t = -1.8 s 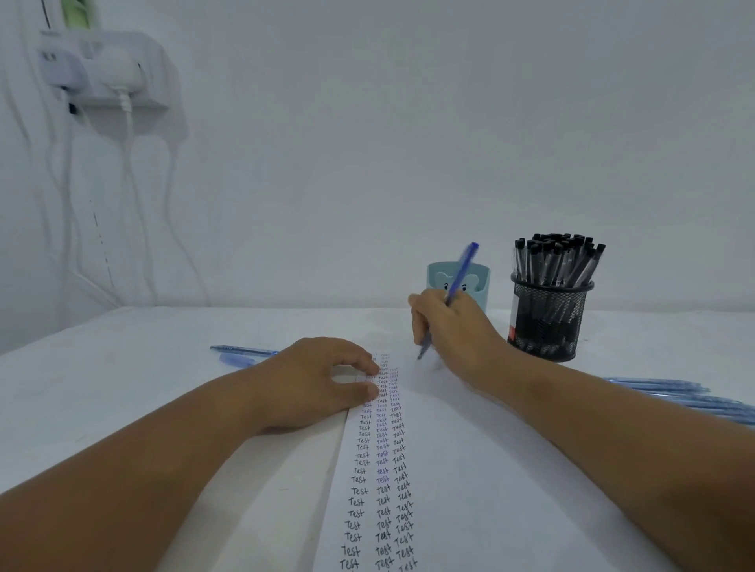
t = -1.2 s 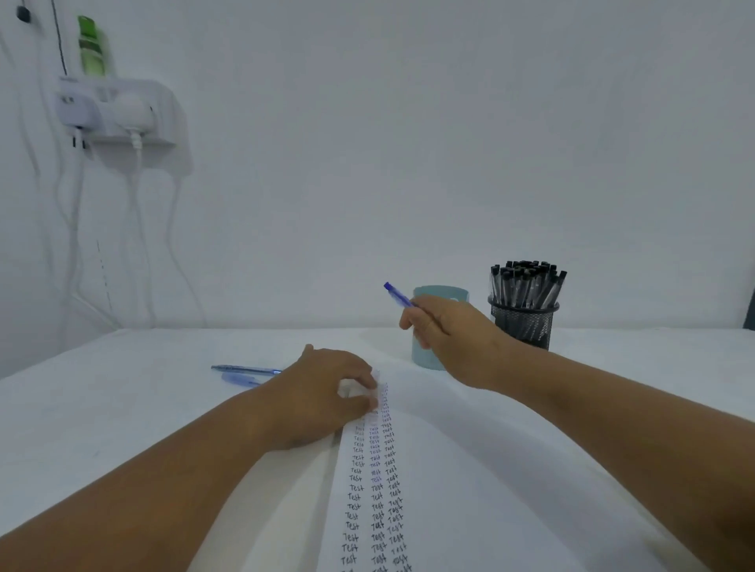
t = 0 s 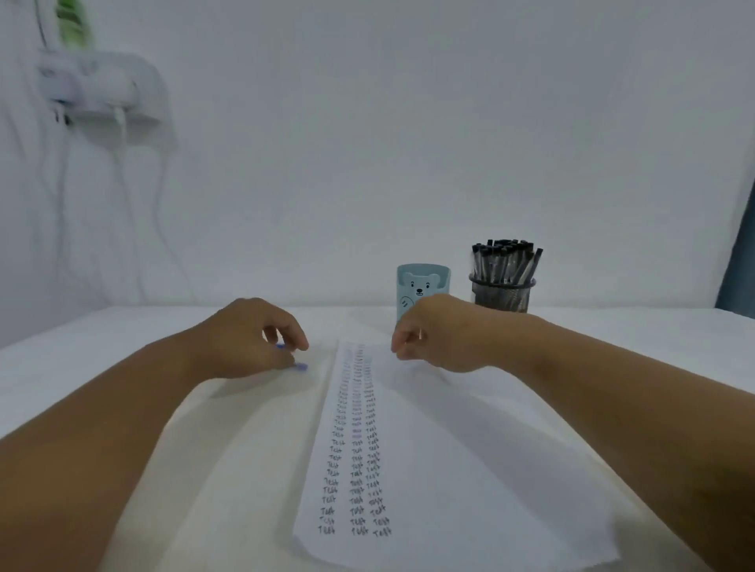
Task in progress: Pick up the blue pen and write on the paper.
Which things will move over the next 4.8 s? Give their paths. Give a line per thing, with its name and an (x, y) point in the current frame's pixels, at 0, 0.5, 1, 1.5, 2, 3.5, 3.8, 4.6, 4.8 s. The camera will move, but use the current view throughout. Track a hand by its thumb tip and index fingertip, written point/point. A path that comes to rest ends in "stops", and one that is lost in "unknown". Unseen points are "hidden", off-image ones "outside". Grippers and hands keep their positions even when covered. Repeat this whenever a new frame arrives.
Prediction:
pale blue stick pen: (290, 364) (285, 311) (314, 290) (373, 290) (373, 292) (394, 313) stops
pale blue pen cap: hidden hidden hidden (337, 320) hidden (302, 358) stops
left hand: (302, 368)/(306, 352) (279, 311)/(284, 322) (312, 265)/(308, 267) (336, 326)/(342, 341) (342, 321)/(354, 339) (345, 375)/(343, 359) stops
right hand: (401, 347)/(395, 354) (345, 348)/(383, 356) (326, 326)/(332, 324) (346, 311)/(348, 320) (340, 308)/(361, 329) (358, 338)/(366, 345) (360, 337)/(368, 343) stops

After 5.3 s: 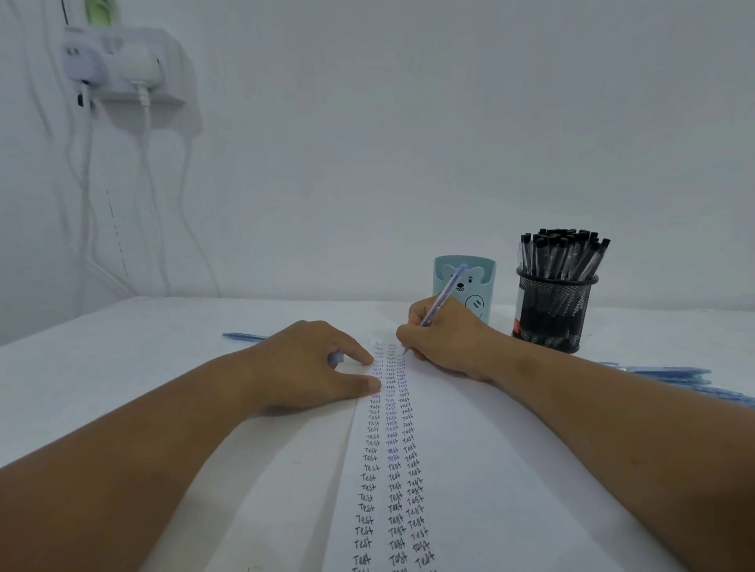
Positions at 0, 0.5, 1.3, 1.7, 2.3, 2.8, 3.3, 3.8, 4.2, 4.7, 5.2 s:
pale blue stick pen: (435, 308) (437, 289) (425, 306) (486, 214) (667, 381) hidden hidden hidden hidden hidden hidden
pale blue pen cap: (335, 359) (348, 323) (376, 327) hidden hidden hidden hidden hidden hidden hidden hidden
blue retractable pen: (249, 339) (249, 339) (249, 339) (249, 339) (336, 342) (388, 283) (353, 284) (429, 293) (431, 300) (424, 306) (426, 306)
left hand: (383, 378)/(380, 359) (355, 322)/(352, 319) (359, 335)/(361, 322) (391, 338)/(376, 300) (302, 338)/(335, 346) (333, 259)/(337, 249) (306, 281)/(305, 280) (380, 364)/(387, 351) stops
right hand: (400, 334)/(415, 339) (402, 297)/(399, 303) (380, 302)/(382, 305) (443, 198)/(450, 218) (642, 367)/(651, 376) (476, 309)/(471, 299) (375, 306)/(384, 316) (392, 312)/(400, 319) (402, 330)/(408, 331) (398, 332)/(411, 339) (399, 331)/(413, 339)

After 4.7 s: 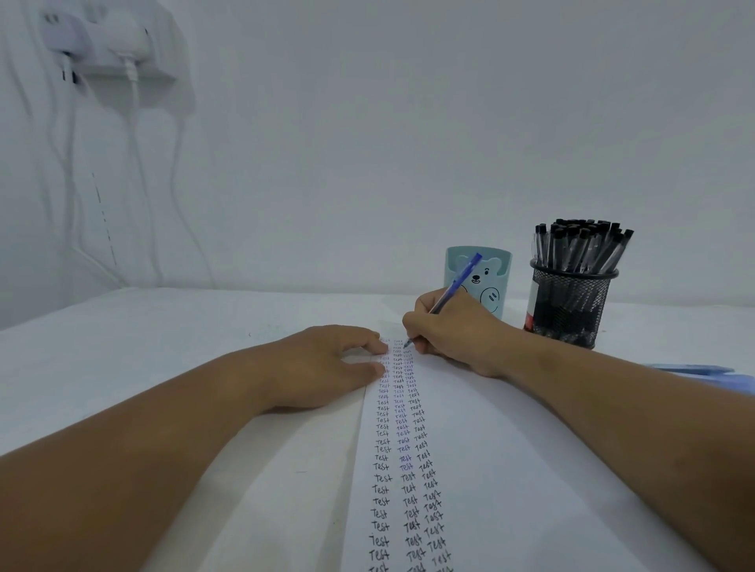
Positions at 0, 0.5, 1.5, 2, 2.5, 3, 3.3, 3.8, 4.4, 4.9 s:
blue retractable pen: (442, 301) (442, 301) (443, 300) (443, 299) (464, 293) (423, 286) (419, 299) (560, 283) (733, 344) hidden
bunch of blue pens: (696, 373) (696, 373) (696, 373) (696, 373) (696, 373) (696, 373) (696, 373) (696, 373) (696, 373) (727, 367)
teal bear pen holder: (480, 283) (480, 283) (480, 283) (480, 283) (480, 283) (480, 283) (480, 283) (480, 283) (488, 280) (629, 325)
left hand: (383, 363)/(390, 347) (382, 364)/(391, 348) (382, 364)/(392, 347) (381, 365)/(391, 347) (381, 364)/(391, 346) (381, 364)/(391, 345) (379, 366)/(389, 348) (421, 309)/(426, 281) (505, 280)/(449, 248) (613, 375)/(603, 276)
right hand: (405, 327)/(420, 336) (406, 326)/(421, 335) (409, 324)/(425, 331) (407, 323)/(427, 328) (422, 275)/(427, 324) (408, 278)/(419, 306) (395, 297)/(402, 313) (525, 289)/(505, 290) (644, 347)/(630, 344) (629, 378)/(630, 375)

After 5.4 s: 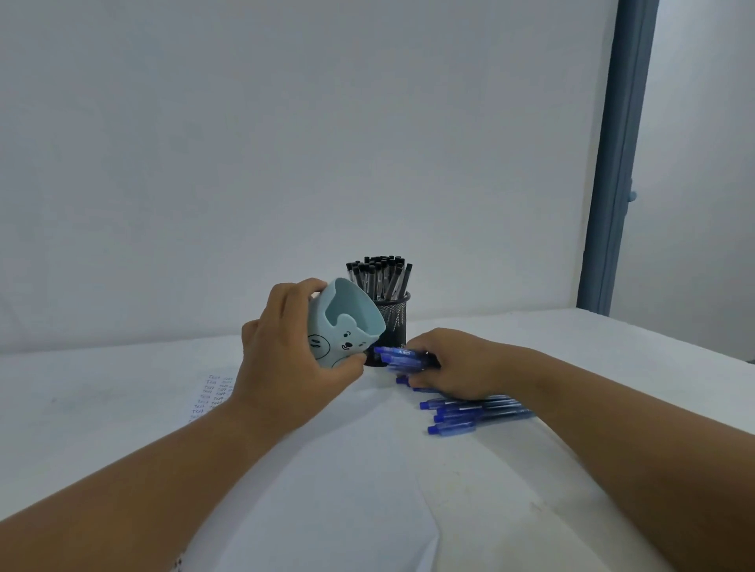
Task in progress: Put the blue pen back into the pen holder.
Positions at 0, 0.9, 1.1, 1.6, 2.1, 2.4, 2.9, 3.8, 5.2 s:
bunch of blue pens: (420, 360) (437, 273) (417, 293) (369, 313) (383, 332) (382, 334) (381, 339) (384, 328) (395, 346)
pair of blue pens: hidden (420, 371) (420, 371) (420, 371) (423, 369) (428, 365) (432, 374) (403, 305) hidden
bunch of blue pens: (478, 413) (478, 413) (478, 413) (478, 413) (478, 413) (478, 413) (478, 413) (478, 413) (488, 272)
teal bear pen holder: (341, 326) (381, 333) (363, 325) (331, 320) (343, 330) (342, 332) (343, 337) (350, 331) (356, 342)
left hand: (364, 359)/(330, 290) (409, 367)/(372, 297) (393, 351)/(347, 298) (357, 343)/(315, 283) (364, 364)/(342, 290) (360, 366)/(340, 294) (362, 373)/(342, 303) (377, 363)/(341, 296) (375, 378)/(356, 305)
right hand: (409, 379)/(417, 379) (416, 255)/(412, 264) (385, 276)/(374, 286) (453, 341)/(414, 335) (424, 360)/(407, 364) (428, 350)/(410, 357) (434, 377)/(428, 371) (403, 290)/(391, 279) (478, 245)/(479, 234)

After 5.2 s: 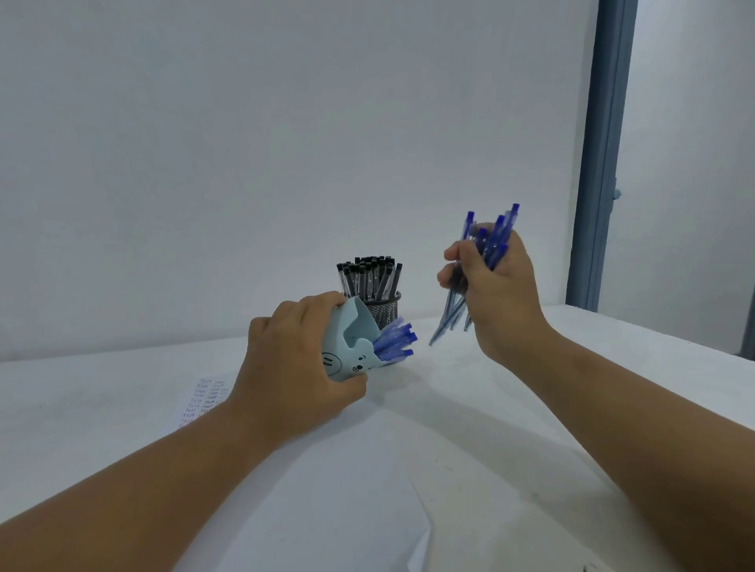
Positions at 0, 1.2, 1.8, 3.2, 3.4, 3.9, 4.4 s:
bunch of blue pens: (385, 344) (387, 315) (398, 310) (241, 297) stops
bunch of blue pens: (475, 270) (404, 309) (407, 303) (245, 295) stops
teal bear pen holder: (347, 342) (362, 335) (374, 344) (247, 335) stops
black mesh pen holder: (379, 314) (379, 314) (379, 314) (379, 314) (379, 314) (379, 314) (372, 328)
left hand: (366, 378)/(346, 305) (400, 364)/(355, 306) (412, 381)/(375, 305) (264, 326)/(238, 299) (267, 327)/(239, 300) (336, 323)/(324, 311) (380, 322)/(363, 303)
right hand: (465, 244)/(466, 233) (421, 258)/(409, 244) (381, 289)/(381, 266) (292, 376)/(296, 375) (290, 376)/(294, 378) (367, 295)/(387, 309) (369, 301)/(402, 270)

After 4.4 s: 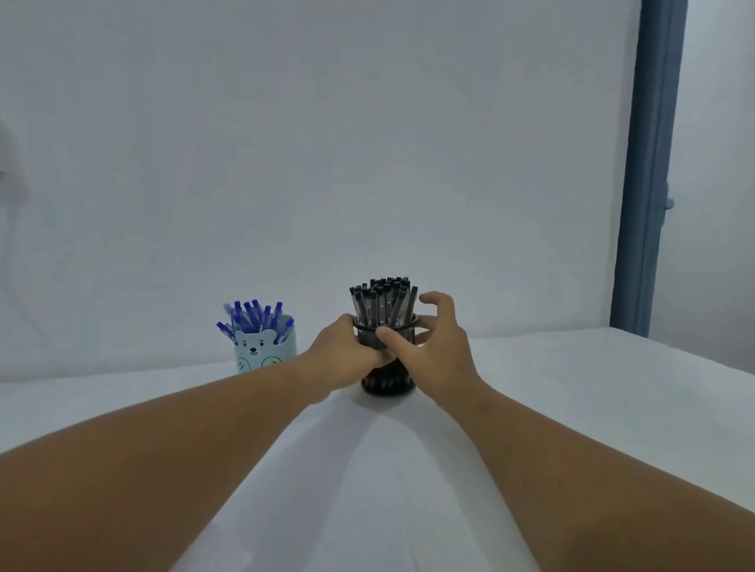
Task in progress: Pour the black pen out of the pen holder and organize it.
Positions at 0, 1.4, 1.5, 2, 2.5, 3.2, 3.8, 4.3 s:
black mesh pen holder: (386, 357) outside outside outside outside outside outside outside
bunch of black pens: (383, 308) (24, 420) (20, 423) (43, 428) (41, 448) (13, 462) outside outside
left hand: (394, 351)/(378, 329) outside/(0, 373) outside/(3, 370) outside/(11, 380) outside outside outside outside
right hand: (382, 330)/(419, 297) outside/(11, 398) outside/(6, 392) (18, 485)/(52, 411) (16, 500)/(66, 409) outside/(49, 405) outside outside

